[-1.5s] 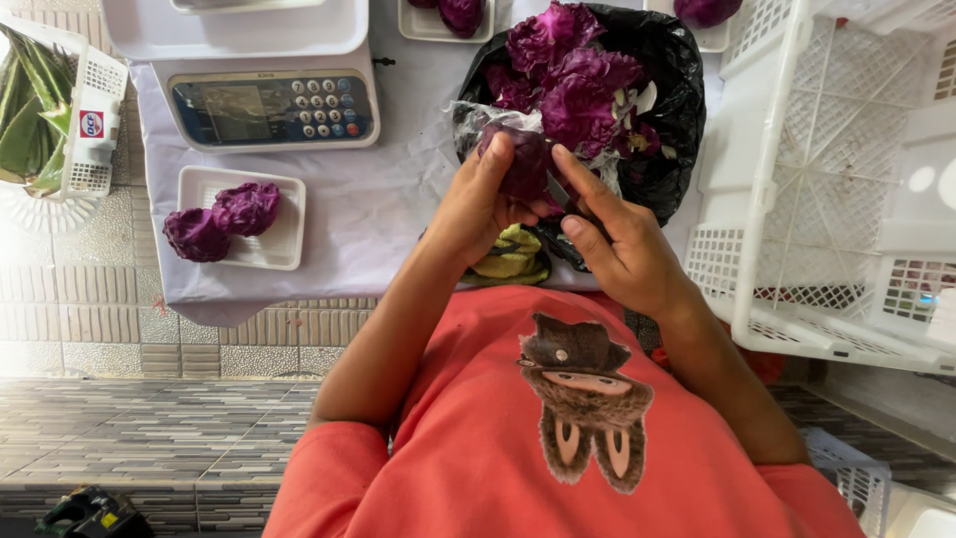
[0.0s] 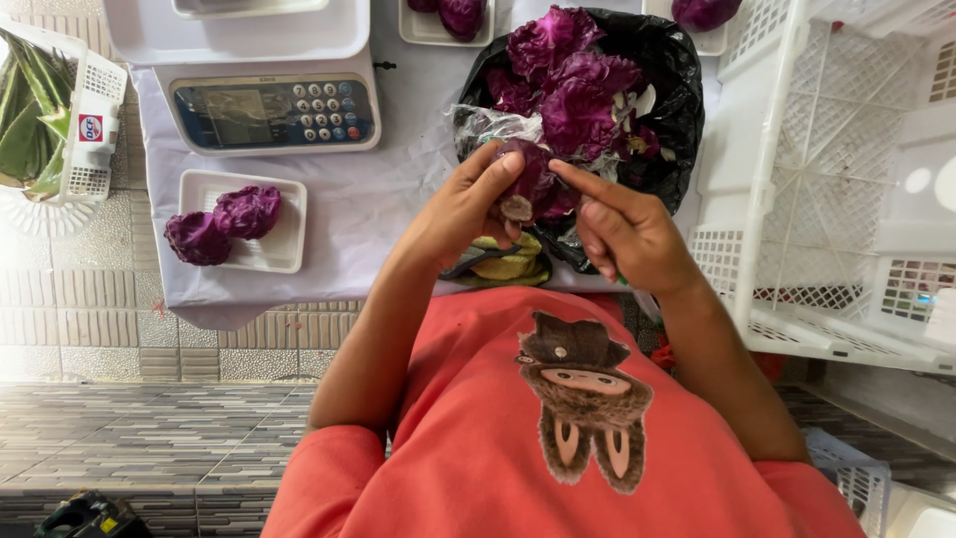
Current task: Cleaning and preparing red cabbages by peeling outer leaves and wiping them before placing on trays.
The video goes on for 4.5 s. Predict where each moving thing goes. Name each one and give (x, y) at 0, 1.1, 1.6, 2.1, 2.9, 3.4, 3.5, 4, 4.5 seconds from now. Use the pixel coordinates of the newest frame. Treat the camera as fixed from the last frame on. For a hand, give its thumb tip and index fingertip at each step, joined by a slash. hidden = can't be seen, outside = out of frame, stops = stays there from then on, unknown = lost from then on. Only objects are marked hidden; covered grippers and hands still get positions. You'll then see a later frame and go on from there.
small red cabbage with pale stem: (529, 179) (557, 175) (565, 163) (572, 176) (584, 187) (580, 164) (582, 166) (573, 177) (583, 170)
knife with green-tipped handle: (592, 227) (654, 230) stops
left hand: (514, 158)/(527, 158) (589, 212)/(554, 157) (594, 206)/(567, 134) (547, 169)/(562, 184) (581, 194)/(597, 146) (592, 196)/(589, 124) (589, 192)/(586, 127) (548, 171)/(595, 137) (565, 157)/(612, 136)
right hand: (594, 207)/(562, 170) (582, 166)/(578, 158) (584, 171)/(602, 141) (613, 143)/(613, 136) (641, 143)/(630, 133) (613, 174)/(615, 142) (614, 161)/(614, 136) (633, 144)/(618, 132) (645, 145)/(632, 134)

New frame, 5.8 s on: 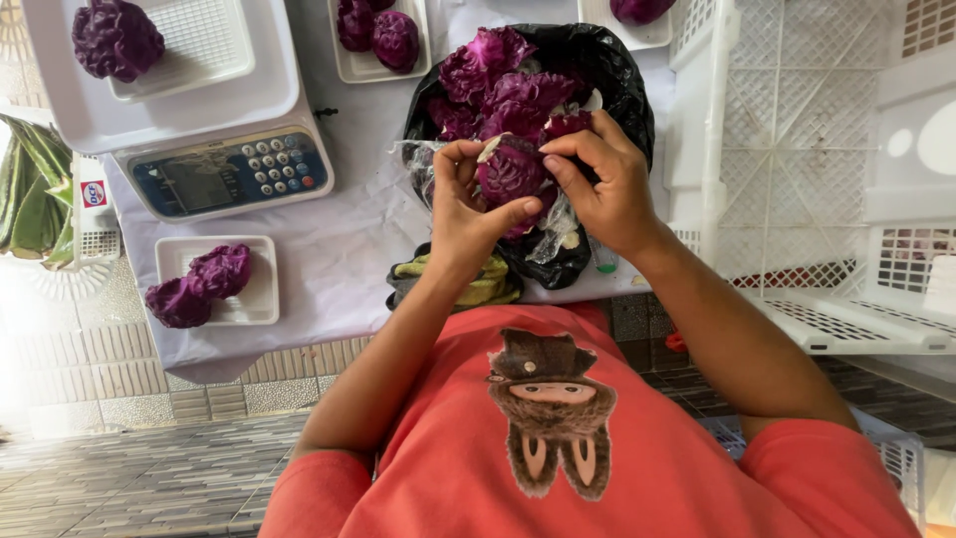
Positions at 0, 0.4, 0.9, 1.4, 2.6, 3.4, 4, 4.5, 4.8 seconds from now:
small red cabbage with pale stem: (511, 173) (518, 173) (520, 182) (507, 185) (510, 172) (508, 166) (532, 198) (519, 183) (509, 184)
left hand: (544, 206)/(479, 147) (506, 190)/(499, 154) (479, 203)/(522, 141) (532, 212)/(498, 147) (524, 186)/(486, 144) (493, 158)/(485, 144) (517, 199)/(530, 168) (512, 182)/(511, 147) (483, 162)/(501, 139)
right hand: (551, 155)/(546, 151) (573, 141)/(567, 144) (586, 144)/(573, 153) (538, 172)/(553, 160) (534, 158)/(548, 148) (542, 170)/(551, 176) (607, 121)/(610, 128) (533, 145)/(538, 161) (550, 134)/(552, 148)

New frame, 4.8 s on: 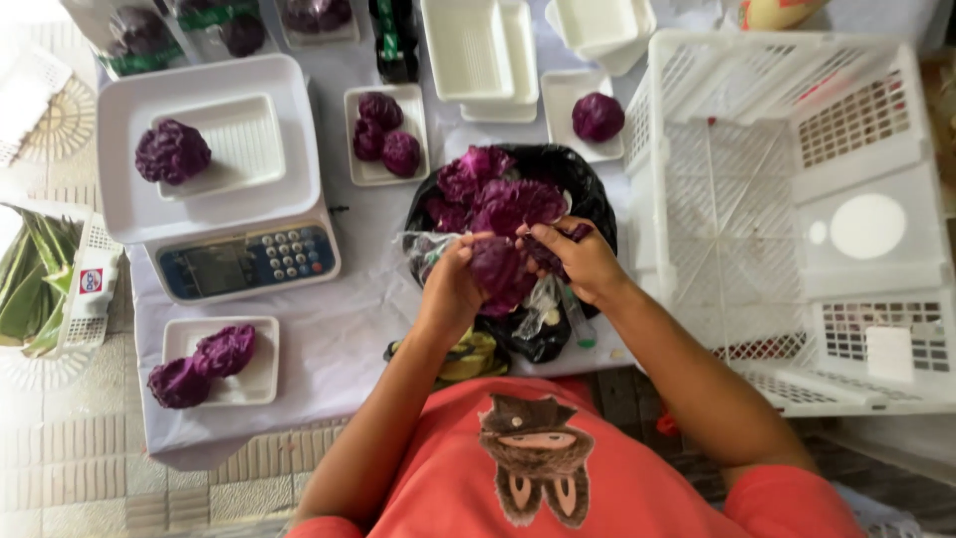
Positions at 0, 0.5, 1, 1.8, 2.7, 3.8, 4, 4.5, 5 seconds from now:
small red cabbage with pale stem: (494, 265) (468, 263) (474, 259) (480, 221) (478, 207) (522, 253) (529, 249) (527, 261) (486, 249)
knife with green-tipped handle: (575, 314) (575, 314) (575, 314) (575, 314) (575, 314) (575, 314) (575, 314) (575, 314) (555, 253)
left hand: (473, 247)/(487, 229) (441, 245)/(472, 230) (450, 243)/(475, 237) (427, 205)/(509, 197) (428, 211)/(503, 192) (486, 227)/(545, 246) (525, 262)/(523, 226) (553, 296)/(516, 224) (501, 276)/(479, 216)
right hand: (528, 225)/(529, 236) (526, 224)/(546, 165) (516, 267)/(491, 241) (640, 518)/outside (770, 478)/(739, 500) (559, 233)/(548, 195) (555, 240)/(536, 210) (573, 243)/(540, 226) (555, 284)/(573, 257)

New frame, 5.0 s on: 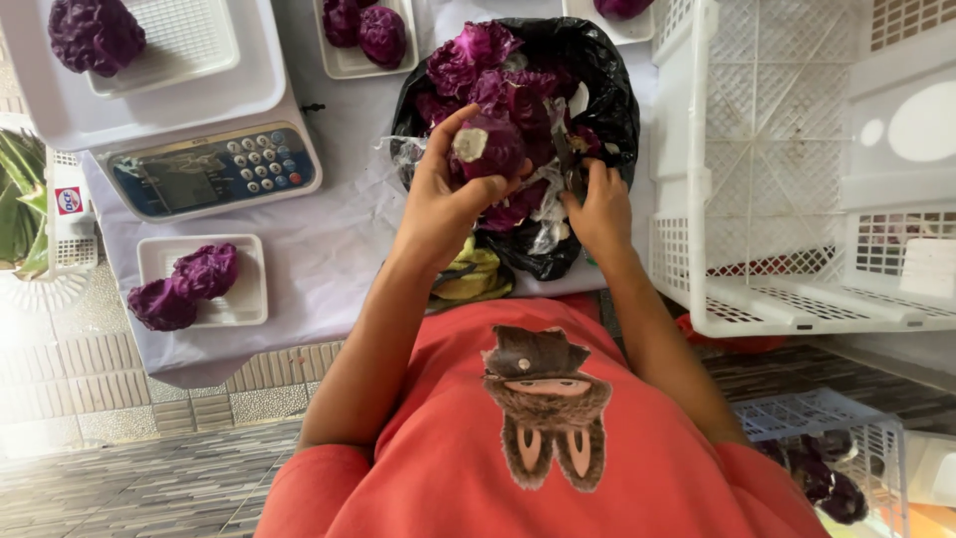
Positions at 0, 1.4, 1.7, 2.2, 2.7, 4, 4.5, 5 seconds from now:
small red cabbage with pale stem: (487, 149) (486, 173) (493, 177) (493, 175) (495, 182) (503, 169) (502, 157) (479, 151)
knife with green-tipped handle: (568, 157) (509, 180) (510, 175) (510, 179) (514, 168) (555, 166) (547, 151) (523, 154)
left hand: (504, 182)/(478, 107) (512, 205)/(492, 134) (508, 212)/(496, 138) (522, 207)/(502, 134) (514, 215)/(502, 144) (519, 221)/(510, 116) (462, 153)/(521, 154) (431, 143)/(516, 150)
right hand: (564, 195)/(586, 164) (523, 205)/(516, 145) (541, 195)/(526, 143) (534, 210)/(524, 135) (532, 192)/(524, 149) (557, 147)/(569, 101) (545, 164)/(573, 107) (453, 271)/(472, 261)

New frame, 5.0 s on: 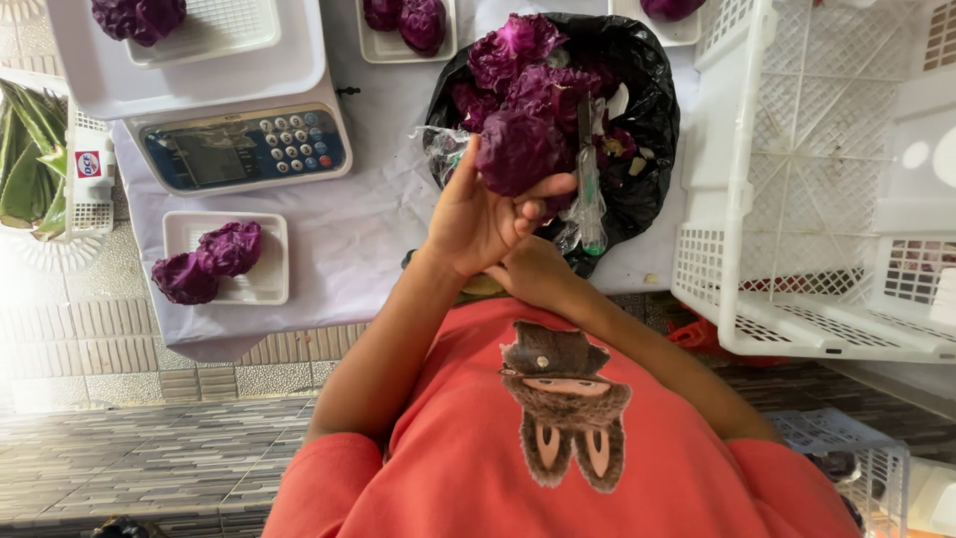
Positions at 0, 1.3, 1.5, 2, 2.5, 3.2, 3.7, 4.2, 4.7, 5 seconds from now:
small red cabbage with pale stem: (517, 152) (504, 200) (524, 192) (543, 223) (505, 193) (530, 185) (515, 201) (520, 212) (412, 142) hidden
yellow-green cloth: (478, 281) (522, 222) (542, 203) (549, 264) (531, 197) (578, 182) (547, 187) (557, 192) (514, 250) (484, 256)
left hand: (468, 141)/(554, 154) (531, 216)/(523, 177) (545, 212)/(531, 165) (552, 259)/(553, 180) (525, 217)/(510, 149) (499, 195)/(518, 165) (528, 228)/(521, 165) (514, 227)/(528, 173) (440, 170)/(399, 112) unknown
right hand: (475, 268)/(493, 260) (536, 201)/(517, 149) (559, 160)/(528, 141) (555, 140)/(519, 141) (526, 184)/(522, 145) (610, 143)/(572, 121) (542, 169)/(533, 158) (556, 185)/(538, 177) (503, 218)/(497, 216) (473, 275)/(466, 240)

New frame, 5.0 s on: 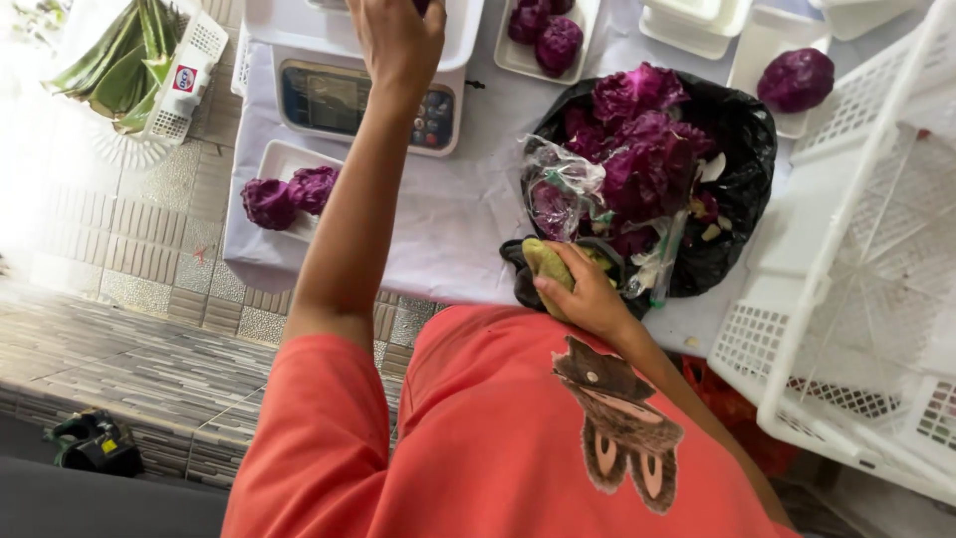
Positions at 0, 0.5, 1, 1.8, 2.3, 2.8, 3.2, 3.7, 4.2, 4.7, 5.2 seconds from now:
small red cabbage with pale stem: hidden hidden hidden outside outside outside (441, 157) (464, 225) (449, 208) stops
white foam tray: outside outside outside outside outside outside (415, 145) (438, 224) stops
crinkly round red cabbage: outside outside outside outside outside outside (364, 160) (411, 243) stops
small dark red cabbage: (269, 203) (269, 203) (269, 203) (269, 203) (269, 203) (269, 203) (269, 203) (269, 203) (269, 203) (265, 188) (257, 158)
small leafy red cabbage: (312, 188) (312, 188) (312, 188) (312, 188) (312, 188) (312, 188) (312, 188) (312, 188) (312, 188) (316, 201) (282, 207)
right hand: (538, 278)/(539, 244) (535, 279)/(536, 245) (545, 268)/(541, 246) (574, 262)/(572, 233) (579, 260)/(569, 246) (582, 265)/(571, 250) (577, 270)/(567, 254) stops

